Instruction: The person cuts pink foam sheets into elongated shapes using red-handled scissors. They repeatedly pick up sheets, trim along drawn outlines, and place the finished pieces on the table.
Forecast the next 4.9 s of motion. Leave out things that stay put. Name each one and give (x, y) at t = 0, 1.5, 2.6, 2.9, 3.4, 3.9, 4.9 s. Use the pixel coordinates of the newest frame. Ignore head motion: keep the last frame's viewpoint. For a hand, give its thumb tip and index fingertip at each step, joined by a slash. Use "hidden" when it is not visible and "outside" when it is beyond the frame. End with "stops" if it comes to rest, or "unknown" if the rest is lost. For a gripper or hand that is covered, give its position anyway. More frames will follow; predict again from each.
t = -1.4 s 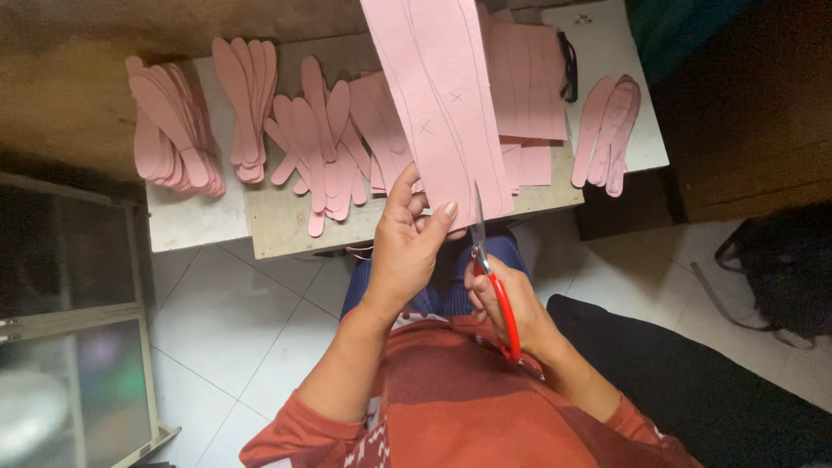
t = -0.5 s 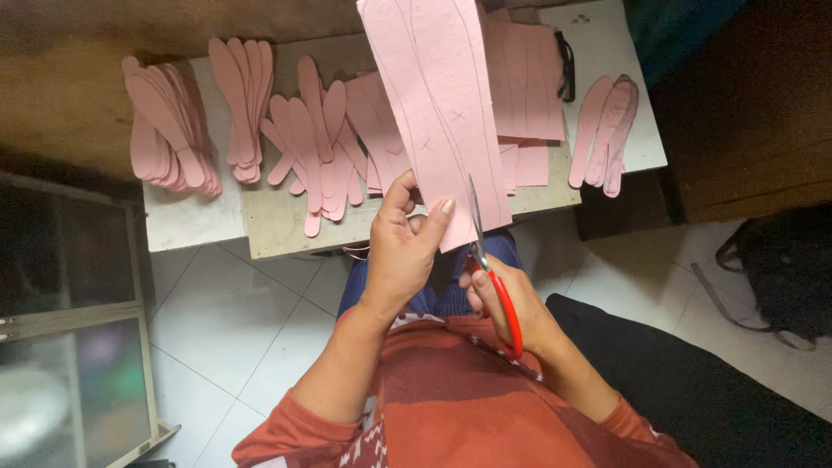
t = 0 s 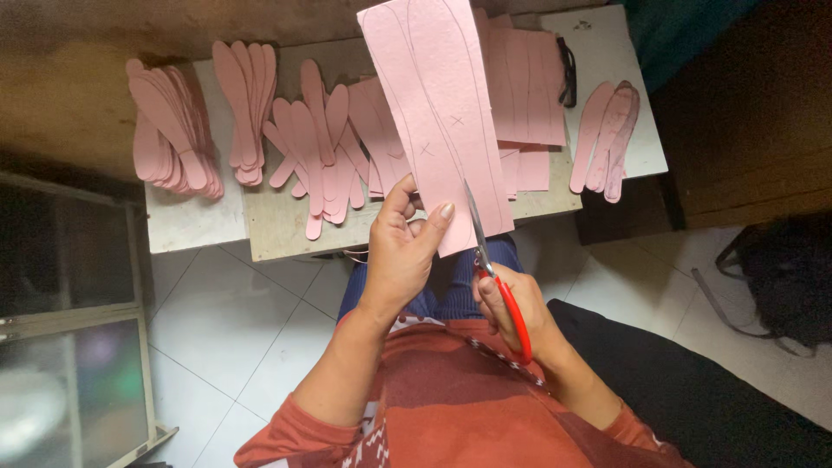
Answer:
pink foam piece marked with X: (438, 124) (436, 147) (454, 170) (444, 187) (458, 216) (456, 218) (466, 250)
left hand: (447, 208)/(434, 172) (426, 192)/(416, 161) (448, 215)/(439, 179) (431, 190)/(421, 161) (446, 213)/(437, 182) (448, 215)/(442, 184) (449, 206)/(439, 184)
right hand: (485, 276)/(481, 301) (489, 292)/(472, 307) (481, 271)/(486, 301) (480, 282)/(488, 309) (477, 288)/(464, 280) (476, 278)/(466, 278) (467, 290)/(462, 259)

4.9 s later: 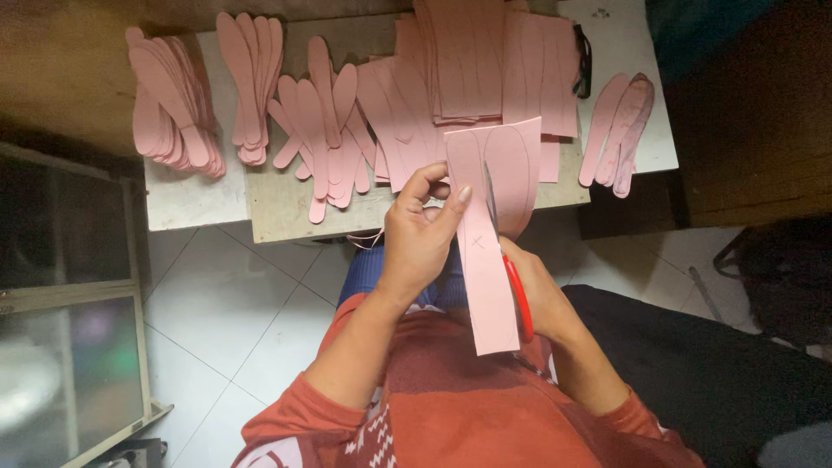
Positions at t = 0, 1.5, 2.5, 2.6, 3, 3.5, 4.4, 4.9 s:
red-handled scissors: (504, 256) (499, 241) (496, 178) (497, 177) (501, 180) (503, 181) (504, 187) (502, 190)
pink foam piece marked with X: (480, 239) (482, 254) (477, 212) (479, 213) (479, 219) (475, 232) (445, 246) (431, 239)
left hand: (466, 193)/(456, 169) (466, 180)/(465, 164) (475, 129)/(471, 107) (477, 129)/(471, 108) (480, 133)/(476, 109) (483, 144)/(479, 114) (477, 154)/(479, 122) (474, 154)/(477, 127)
right hand: (478, 280)/(473, 249) (476, 261)/(476, 247) (477, 197)/(474, 176) (482, 190)/(477, 178) (493, 190)/(489, 203) (494, 193)/(490, 204) (489, 206)/(481, 198) (488, 207)/(497, 216)

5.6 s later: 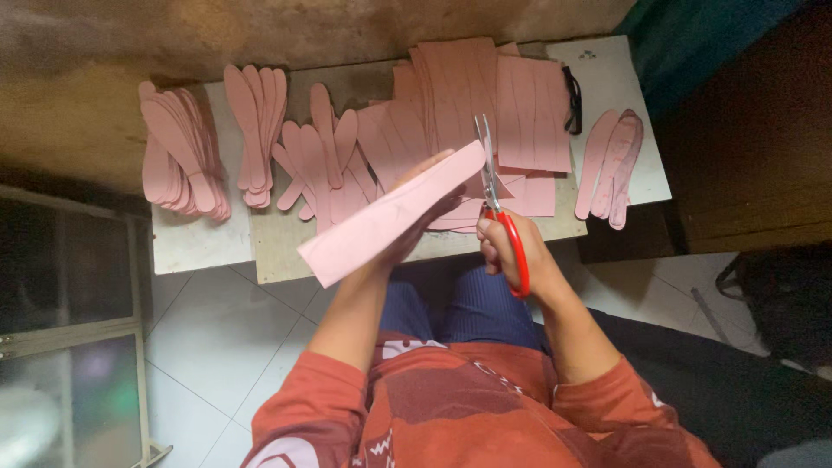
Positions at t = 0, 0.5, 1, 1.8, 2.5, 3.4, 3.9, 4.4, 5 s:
red-handled scissors: (494, 208) (490, 218) (487, 225) (492, 232) (493, 256) (495, 270) (498, 278) (501, 274) (505, 281)
pink foam piece marked with X: (397, 213) (388, 202) (372, 188) (379, 162) (401, 118) (415, 127) (453, 152) (444, 150) (463, 181)
left hand: (446, 187)/(454, 157) (463, 185)/(470, 185) (453, 183)/(461, 184) (466, 197)/(463, 189) (454, 198)/(443, 175) (442, 198)/(426, 169) (466, 226)/(449, 191) (464, 223)/(451, 189) (472, 226)/(465, 203)
right hand: (482, 221)/(482, 239) (479, 222)/(473, 244) (482, 229)/(471, 254) (491, 241)/(468, 248) (487, 262)/(491, 284) (484, 276)/(496, 303) (484, 283)/(487, 295) (486, 281)/(499, 305) (480, 283)/(477, 271)

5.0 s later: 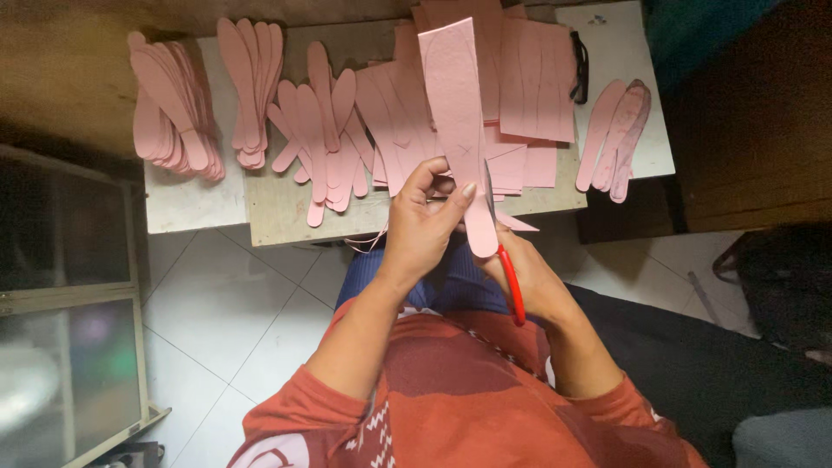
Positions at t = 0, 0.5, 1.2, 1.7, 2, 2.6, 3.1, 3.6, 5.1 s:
red-handled scissors: (501, 246) (496, 242) (500, 243) (499, 234) (499, 235) (491, 209) (488, 205) (489, 221) (519, 262)
pink foam piece marked with X: (462, 140) (453, 136) (460, 159) (456, 157) (453, 166) (462, 171) (449, 164) (462, 216) (414, 203)
pink foam strip with drawn outline: hidden hidden hidden hidden hidden hidden (444, 236) (444, 236) (482, 276)
left hand: (469, 188)/(463, 165) (463, 182)/(457, 160) (463, 172)/(458, 158) (464, 174)/(460, 163) (450, 153)/(447, 142) (460, 153)/(456, 141) (438, 142)/(447, 142) (458, 183)/(456, 156) (407, 159)/(412, 147)
right hand: (475, 247)/(473, 235) (481, 244)/(471, 237) (478, 248)/(478, 244) (482, 245)/(479, 243) (488, 257)/(487, 252) (481, 235)/(477, 227) (477, 225)/(479, 218) (479, 235)/(468, 219) (521, 284)/(530, 259)

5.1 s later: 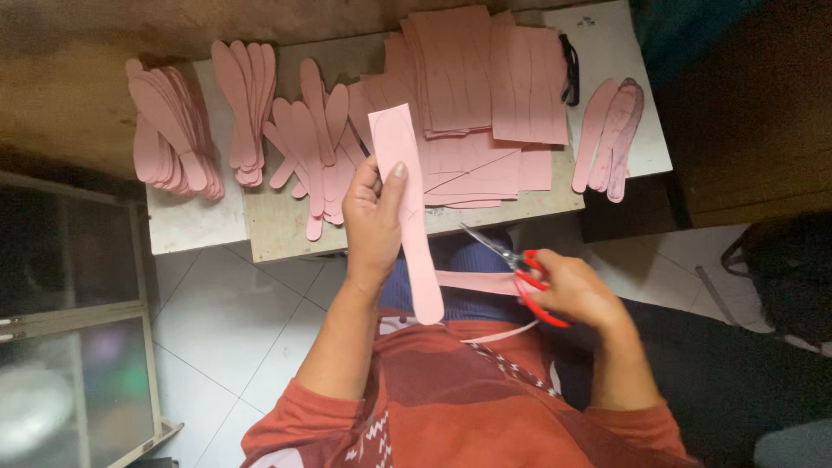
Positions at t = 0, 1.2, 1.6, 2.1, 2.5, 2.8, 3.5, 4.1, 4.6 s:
red-handled scissors: (519, 265) (490, 255) (492, 257) (495, 255) (498, 253) (507, 253) (511, 250) (510, 253) (513, 256)
pink foam piece marked with X: (410, 213) (463, 250) (462, 251) (465, 247) (465, 261) (479, 278) (467, 289) (447, 290) (430, 297)
pink foam strip with drawn outline: (481, 282) (473, 124) stops
left hand: (400, 170)/(405, 158) (457, 200)/(442, 166) (455, 201)/(442, 167) (460, 198)/(448, 165) (461, 191)/(455, 169) (476, 211)/(471, 186) (479, 221)/(478, 196) (475, 223)/(479, 200) (474, 238)/(480, 213)
right hand: (522, 288)/(530, 261) (483, 268)/(477, 274) (483, 273)/(475, 273) (483, 263)/(474, 271) (486, 271)/(483, 273) (498, 265)/(482, 247) (497, 267)/(486, 250) (501, 270)/(508, 280) (508, 280)/(486, 255)

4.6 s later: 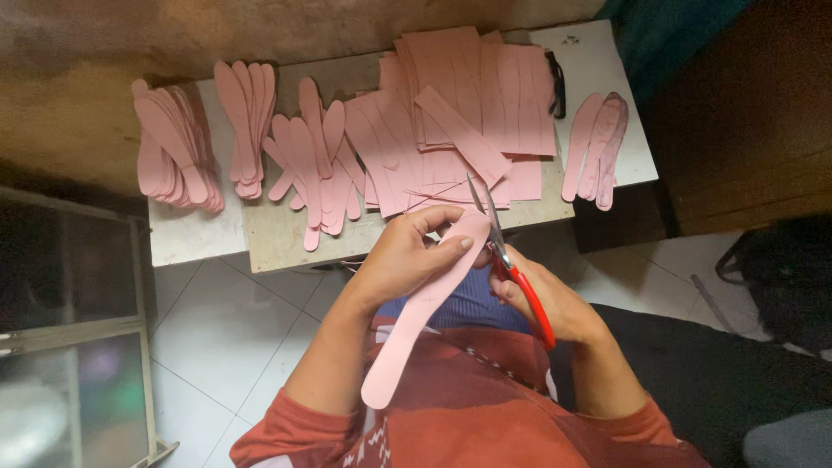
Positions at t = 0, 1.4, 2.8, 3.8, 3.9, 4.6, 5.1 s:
red-handled scissors: (504, 263) (495, 251) (488, 268) (488, 267) (487, 266) (496, 172) (503, 149)
pink foam piece marked with X: (424, 304) (393, 218) (386, 169) (395, 161) (394, 158) (333, 161) (324, 169)
left hand: (466, 245)/(471, 222) (467, 204)/(471, 205) (453, 211)/(445, 199) (453, 215)/(446, 200) (450, 214)/(444, 198) (364, 183)/(322, 168) (441, 233)/(432, 214)
right hand: (499, 286)/(478, 262) (490, 262)/(473, 267) (494, 281)/(475, 293) (482, 277)/(493, 301) (482, 277)/(495, 301) (469, 190)/(499, 188) (478, 174)/(508, 154)

